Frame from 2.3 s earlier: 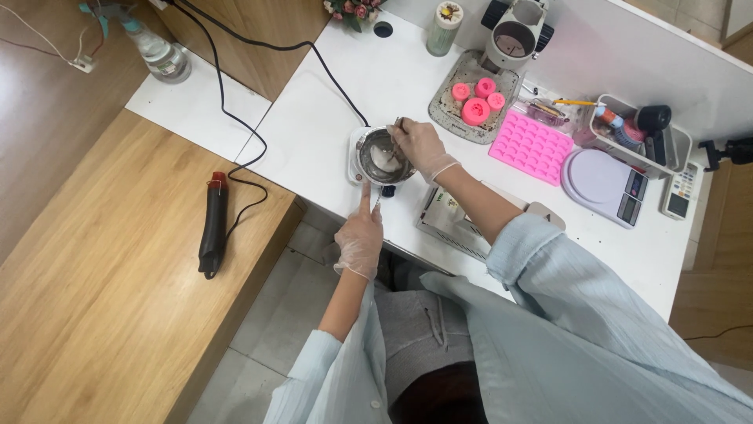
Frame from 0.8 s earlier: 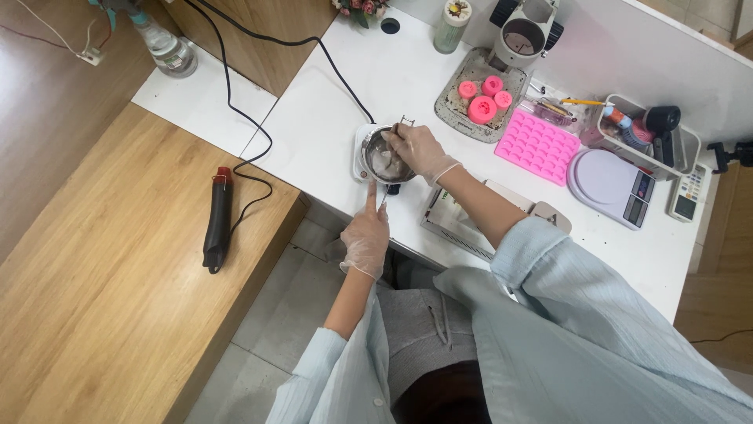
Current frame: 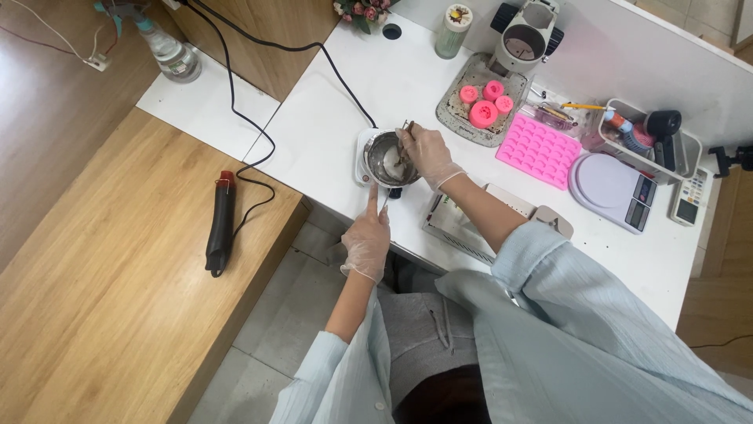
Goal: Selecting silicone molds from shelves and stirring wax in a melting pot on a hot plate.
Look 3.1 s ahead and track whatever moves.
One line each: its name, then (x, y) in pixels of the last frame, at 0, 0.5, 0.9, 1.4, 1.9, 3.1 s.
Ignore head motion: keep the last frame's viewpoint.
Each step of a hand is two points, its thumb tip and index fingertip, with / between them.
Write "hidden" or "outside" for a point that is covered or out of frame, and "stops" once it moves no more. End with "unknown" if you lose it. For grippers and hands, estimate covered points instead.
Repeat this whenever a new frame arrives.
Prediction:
thin gold stirring spoon: (401, 145) (400, 146) (396, 142) (403, 146) (402, 147) (420, 152)
left hand: (385, 211)/(370, 182) (384, 211)/(368, 181) (384, 209)/(368, 181) (385, 209)/(369, 180) (385, 209)/(370, 180) (252, 222)/(209, 210)
right hand: (400, 130)/(407, 142) (395, 138)/(402, 142) (392, 140)/(397, 142) (400, 136)/(402, 144) (399, 137)/(403, 146) (441, 148)/(460, 145)

